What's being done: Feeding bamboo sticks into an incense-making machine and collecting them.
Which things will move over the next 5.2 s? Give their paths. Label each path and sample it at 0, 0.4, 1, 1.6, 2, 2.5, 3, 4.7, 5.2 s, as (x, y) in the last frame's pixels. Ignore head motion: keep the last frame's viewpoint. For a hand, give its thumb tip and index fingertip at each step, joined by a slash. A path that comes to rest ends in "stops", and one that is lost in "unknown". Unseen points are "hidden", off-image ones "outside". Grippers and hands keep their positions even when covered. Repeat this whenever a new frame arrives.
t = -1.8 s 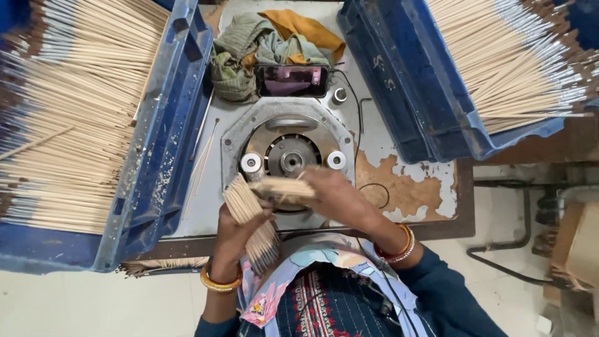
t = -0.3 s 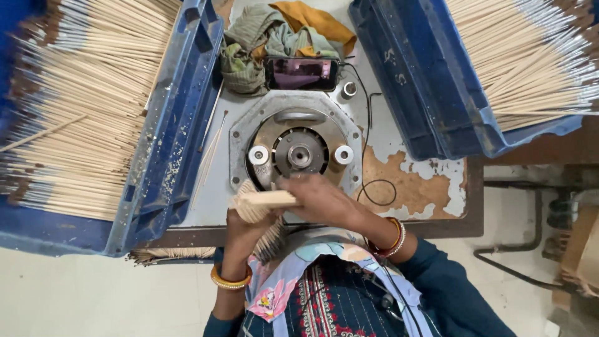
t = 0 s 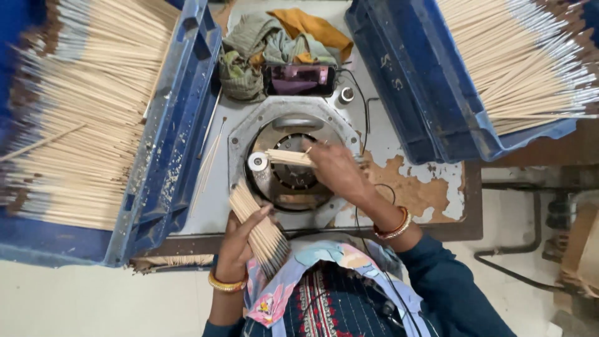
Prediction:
large bundle of wooden sticks: (259, 229) (259, 229) (260, 225) (262, 219) (258, 220) (270, 212) (277, 216) (249, 223) (240, 220)
small bundle of wooden sticks: (307, 159) (300, 167) (308, 159) (297, 201) (303, 158) (313, 157) (315, 164) hidden hidden
left hand: (263, 207)/(261, 200) (269, 218)/(266, 209) (260, 208)/(262, 203) (280, 213)/(276, 195) (267, 210)/(261, 202) (281, 207)/(279, 196) (293, 213)/(282, 196) (256, 209)/(248, 200) (246, 205)/(237, 199)
right hand: (314, 167)/(304, 147) (304, 177)/(297, 161) (320, 160)/(310, 143) (301, 200)/(293, 185) (311, 162)/(301, 141) (299, 180)/(305, 179) (295, 180)/(304, 180) unknown

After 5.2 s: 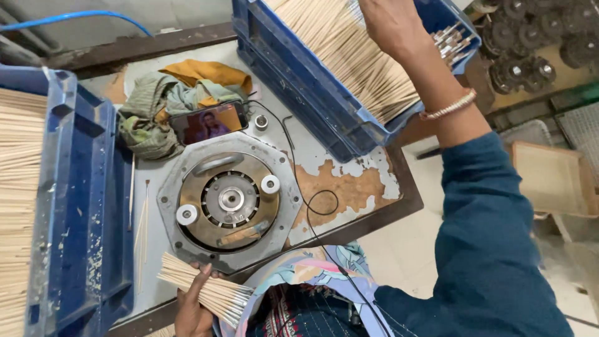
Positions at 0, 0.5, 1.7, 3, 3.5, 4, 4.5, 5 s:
large bundle of wooden sticks: (206, 288) (203, 285) outside outside outside outside (230, 270) (256, 302)
small bundle of wooden sticks: hidden hidden hidden hidden hidden hidden (261, 146) (180, 286)
left hand: (207, 270)/(197, 268) (205, 267)/(194, 263) outside (8, 245)/(12, 226) outside (59, 272)/(32, 238) (247, 261)/(239, 230) (253, 272)/(258, 256)
right hand: (372, 7)/(367, 3) (385, 77)/(397, 72) (377, 92)/(384, 97) (378, 110)/(376, 111) (376, 103)/(373, 110) (262, 181)/(256, 157) (274, 130)/(268, 147) (183, 289)/(183, 287)

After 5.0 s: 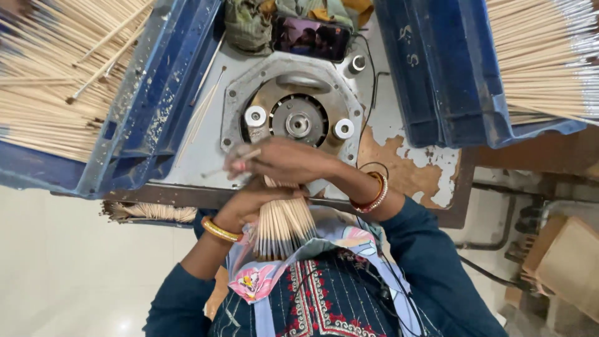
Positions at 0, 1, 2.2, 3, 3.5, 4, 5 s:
large bundle of wooden sticks: (283, 217) (237, 191) (249, 185) (255, 191) (267, 188) (252, 189) (248, 200)
small bundle of wooden sticks: (234, 164) (314, 111) (274, 159) (284, 157) (292, 169) (315, 121) (305, 129)
left hand: (293, 190)/(301, 179) (240, 175)/(236, 158) (267, 180)/(259, 157) (268, 179)/(262, 163) (284, 185)/(286, 160) (252, 170)/(252, 160) (251, 181)/(248, 172)
right hand: (239, 167)/(233, 167) (301, 121)/(297, 118) (288, 155)/(287, 143) (294, 158)/(290, 143) (302, 178)/(305, 167) (320, 129)/(318, 114) (312, 134)/(310, 122)

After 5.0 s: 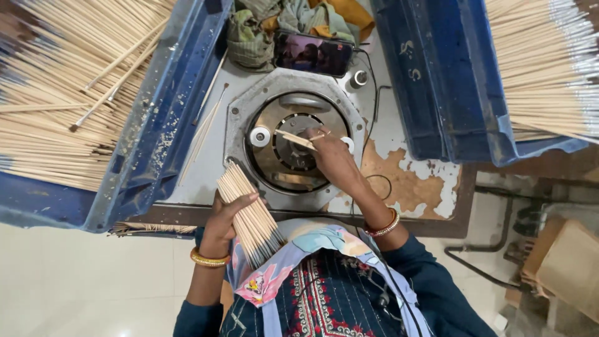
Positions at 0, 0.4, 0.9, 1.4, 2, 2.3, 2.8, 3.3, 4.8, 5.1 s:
large bundle of wooden sticks: (250, 215) (254, 205) (254, 210) (254, 201) (252, 209) (252, 199) (249, 210) (264, 208) (246, 216) (260, 205)
small bundle of wooden sticks: (305, 143) (345, 161) (310, 151) (324, 164) (310, 139) (346, 145) (308, 146) (280, 190) (299, 146) (278, 189)
left hand: (253, 196)/(249, 186) (269, 195)/(264, 176) (262, 194)/(255, 180) (266, 189)/(259, 169) (260, 195)/(254, 178) (270, 187)/(264, 172) (258, 193)/(253, 180) (278, 199)/(274, 171) (249, 199)/(243, 186) (278, 199)/(272, 173)
right hand: (312, 147)/(310, 136) (324, 169)/(321, 154) (303, 161)/(298, 151) (321, 172)/(318, 159) (305, 152)/(302, 142) (324, 161)/(321, 147) (301, 158)/(296, 145) (303, 185)/(303, 174) (316, 147)/(307, 135) (299, 189)/(292, 176)

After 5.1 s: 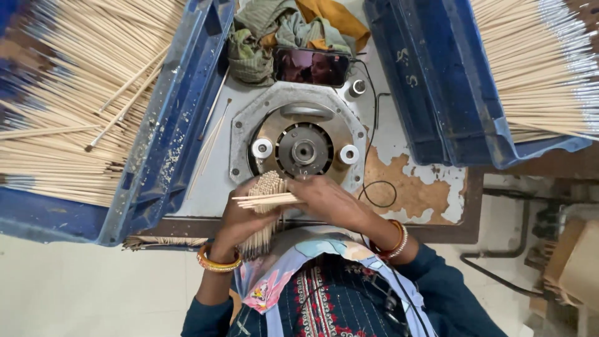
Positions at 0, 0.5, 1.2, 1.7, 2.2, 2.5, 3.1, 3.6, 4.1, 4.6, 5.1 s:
large bundle of wooden sticks: (262, 215) (252, 225) (248, 224) (259, 221) (250, 220) (257, 219) (252, 219) (254, 222) (259, 217) (254, 224) (260, 218)
small bundle of wooden sticks: (279, 199) (299, 155) (298, 150) (298, 187) (296, 152) (289, 189) (296, 156) (298, 153) (285, 193) (297, 157) (306, 152)
left hand: (279, 208)/(272, 184) (251, 205)/(247, 192) (250, 205)/(249, 194) (277, 212)/(272, 183) (260, 208)/(254, 195) (274, 207)/(266, 180) (261, 202)/(255, 186) (253, 196)/(254, 188) (278, 206)/(271, 181) (258, 206)/(253, 193) (268, 201)/(263, 192)
right hand: (299, 199)/(292, 186) (316, 158)/(306, 144) (319, 154)/(310, 138) (318, 192)/(309, 175) (310, 160)/(299, 143) (305, 196)/(304, 186) (299, 172)/(297, 148) (318, 160)/(309, 142) (301, 195)/(293, 182) (313, 157)/(303, 143) (325, 159)/(322, 152)

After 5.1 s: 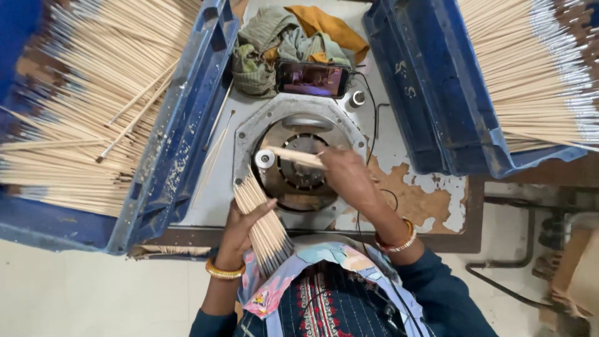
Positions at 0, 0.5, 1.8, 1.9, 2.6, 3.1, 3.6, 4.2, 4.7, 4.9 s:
small bundle of wooden sticks: (307, 160) (285, 194) (302, 167) (301, 168) (299, 165) (300, 185) (304, 152) (301, 169) (295, 201) (310, 163)
left hand: (271, 208)/(266, 200) (277, 211)/(270, 195) (257, 213)/(258, 204) (259, 217)/(257, 207) (257, 209)/(260, 201) (273, 212)/(264, 187) (265, 208)/(262, 198) (259, 210)/(259, 204) (281, 215)/(278, 196) (272, 211)/(268, 198)
right hand: (326, 167)/(323, 160) (297, 201)/(289, 187) (320, 170)/(309, 151) (314, 168)/(304, 155) (317, 165)/(307, 150) (300, 188)/(297, 176) (308, 162)/(305, 151) (318, 168)/(308, 148) (311, 205)/(296, 180) (325, 167)/(321, 151)

